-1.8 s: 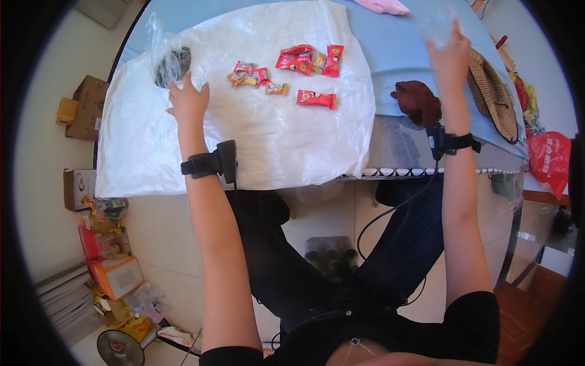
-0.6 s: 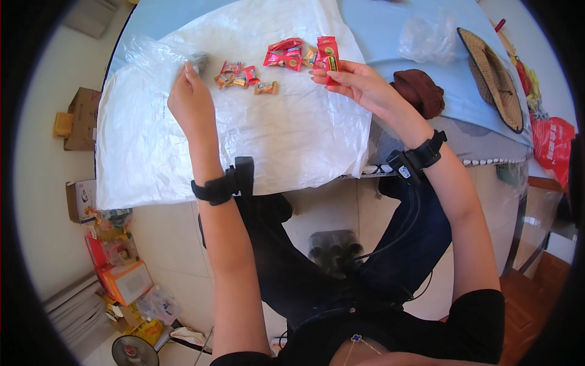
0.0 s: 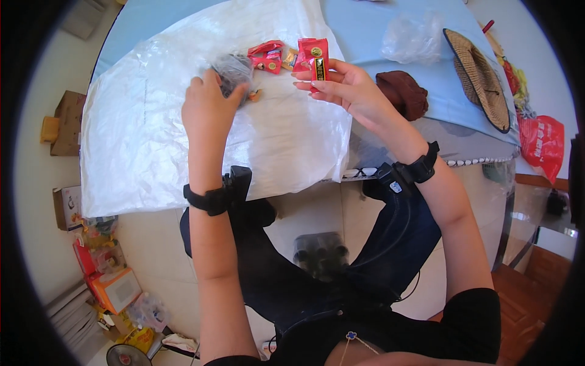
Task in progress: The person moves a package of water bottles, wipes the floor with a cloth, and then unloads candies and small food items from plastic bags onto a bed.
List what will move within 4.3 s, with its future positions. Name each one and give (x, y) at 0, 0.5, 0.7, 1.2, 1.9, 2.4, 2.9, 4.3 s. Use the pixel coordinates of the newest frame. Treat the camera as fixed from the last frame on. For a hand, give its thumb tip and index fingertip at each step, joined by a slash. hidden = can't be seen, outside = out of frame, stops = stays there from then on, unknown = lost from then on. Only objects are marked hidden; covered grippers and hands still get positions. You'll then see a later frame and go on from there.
clear plastic bag of dark seeds: (230, 72) (225, 67) (206, 54) (210, 66) (223, 58) (241, 65) (241, 65) (225, 32)
long red candy packet: (317, 64) (324, 67) (321, 66) (321, 67) (319, 71) (316, 85) (310, 88) (306, 93)
left hand: (242, 85)/(215, 84) (214, 64)/(212, 69) (170, 46)/(189, 44) (166, 49)/(186, 61) (161, 44)/(190, 15) (186, 50)/(208, 38) (208, 87)/(191, 104) (185, 91)/(174, 84)
right hand: (318, 81)/(309, 64) (324, 87)/(312, 70) (325, 82)/(311, 72) (324, 80)/(311, 71) (321, 85)/(313, 77) (323, 98)/(318, 72) (318, 103)/(322, 76) outside

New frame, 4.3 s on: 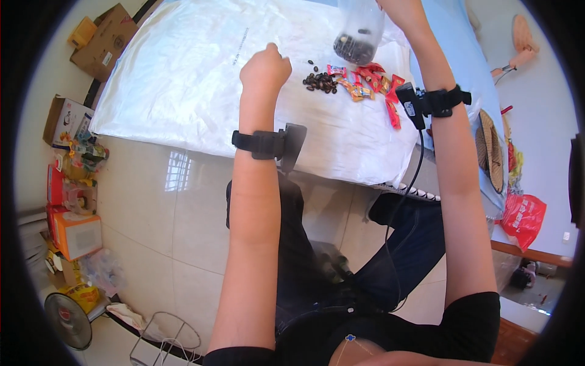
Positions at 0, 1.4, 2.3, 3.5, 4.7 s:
clear plastic bag of dark seeds: (357, 37) (289, 30) stops
long red candy packet: (393, 114) (393, 113) (428, 124) (430, 148) (408, 144)
left hand: (286, 58)/(273, 47) (366, 48)/(362, 32) (422, 125)/(419, 124) (431, 181)/(422, 174) (404, 110)/(391, 123)
right hand: outside (384, 122)/(396, 119) (438, 146)/(412, 141) (448, 133)/(427, 140) (403, 171)/(385, 177)

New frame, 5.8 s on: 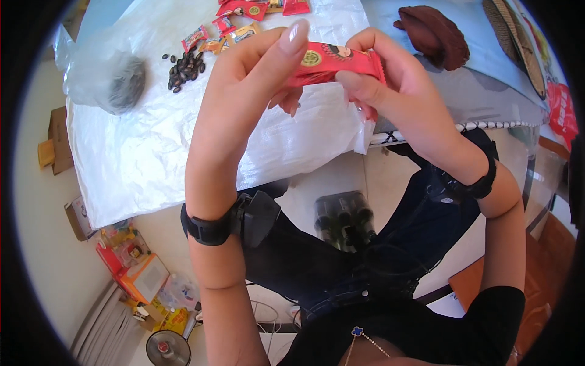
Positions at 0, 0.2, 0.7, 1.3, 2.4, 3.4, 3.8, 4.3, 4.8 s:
long red candy packet: (334, 64) (336, 75) (332, 70) (327, 72) (348, 123) (344, 53) (353, 51) (332, 61) (335, 71)
left hand: (304, 20)/(302, 77) (311, 31)/(316, 66) (274, 16)/(307, 47) (271, 26)/(283, 54) (335, 116)/(348, 132) (285, 65)/(314, 29) (271, 68)/(307, 83) (266, 63)/(312, 61) (253, 60)/(271, 107)
right hand: (344, 74)/(346, 68) (342, 107)/(359, 69) (347, 112)/(358, 64) (337, 141)/(360, 80) (381, 124)/(389, 127) (403, 75)/(390, 83) (401, 73)/(380, 72) (393, 63)/(367, 54) (386, 62)/(365, 53)

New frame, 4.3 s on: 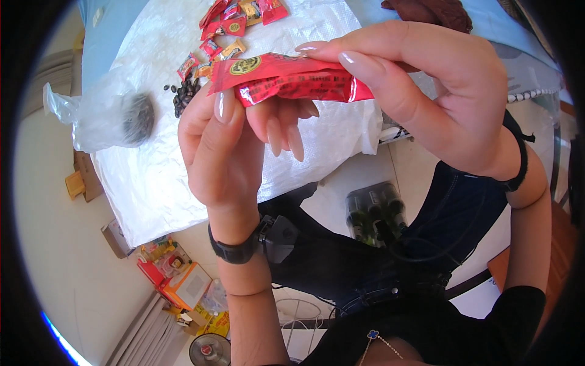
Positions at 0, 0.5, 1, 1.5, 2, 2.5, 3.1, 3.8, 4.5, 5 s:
long red candy packet: (292, 79) (302, 87) (302, 78) (301, 74) (305, 75) (302, 89) (311, 55) (313, 97) (312, 100) (308, 97)
left hand: (222, 105)/(273, 83) (217, 99)/(249, 138) (214, 95)/(253, 129) (212, 88)/(252, 116) (211, 97)/(247, 135) (206, 130)/(260, 167) (210, 84)/(233, 128) (199, 89)/(238, 105) (219, 75)/(239, 100) (210, 69)/(241, 76)
right hand: (365, 60)/(337, 55) (358, 59)/(335, 54) (353, 73)/(326, 60) (343, 80)/(316, 61) (341, 88)/(312, 58) (342, 98)/(309, 58) (355, 85)/(322, 48) (354, 138)/(309, 76) (340, 144)/(316, 77) (342, 140)/(318, 73)

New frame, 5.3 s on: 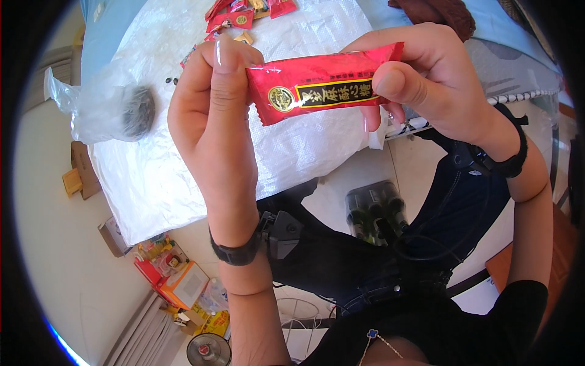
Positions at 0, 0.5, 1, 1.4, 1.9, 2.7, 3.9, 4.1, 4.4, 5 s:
long red candy packet: (324, 84) (325, 56) (348, 47) (345, 44) (323, 111) (300, 74) (344, 88) (339, 78) (334, 93) (320, 85)
left hand: (216, 61)/(250, 59) (202, 46)/(246, 54) (322, 71)/(312, 82) (299, 73)/(300, 63) (283, 89)/(290, 38) (263, 75)/(255, 21) (341, 94)/(336, 132) (335, 84)/(332, 116) (335, 96)/(338, 119) (280, 63)/(328, 103)
right hand: (388, 82)/(338, 73) (353, 84)/(326, 47) outside/(376, 64) (385, 49)/(345, 51) (360, 147)/(325, 112) (342, 135)/(316, 113) (347, 72)/(365, 72) (351, 68)/(366, 64) (347, 83)/(361, 71) (370, 66)/(347, 58)

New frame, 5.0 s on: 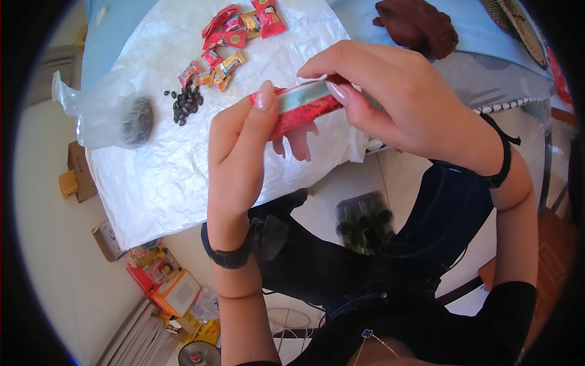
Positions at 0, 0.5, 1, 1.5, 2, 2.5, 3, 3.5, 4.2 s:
long red candy packet: (302, 105) (305, 100) (293, 109) (308, 103) (293, 95) (291, 95) (293, 91) (301, 80) (304, 80)
left hand: (266, 87)/(310, 121) (248, 82)/(288, 105) (222, 88)/(275, 112) (216, 90)/(295, 117) (219, 77)/(252, 146) (212, 101)/(251, 137) (217, 80)/(239, 150) (256, 81)/(239, 123) (252, 80)/(236, 123)
right hand: (348, 86)/(327, 80) (349, 89)/(308, 70) (331, 65)/(313, 76) (364, 58)/(344, 75) (335, 68)/(355, 119) (358, 55)/(366, 108) (358, 51)/(358, 107) (341, 55)/(383, 93) (342, 52)/(384, 90)

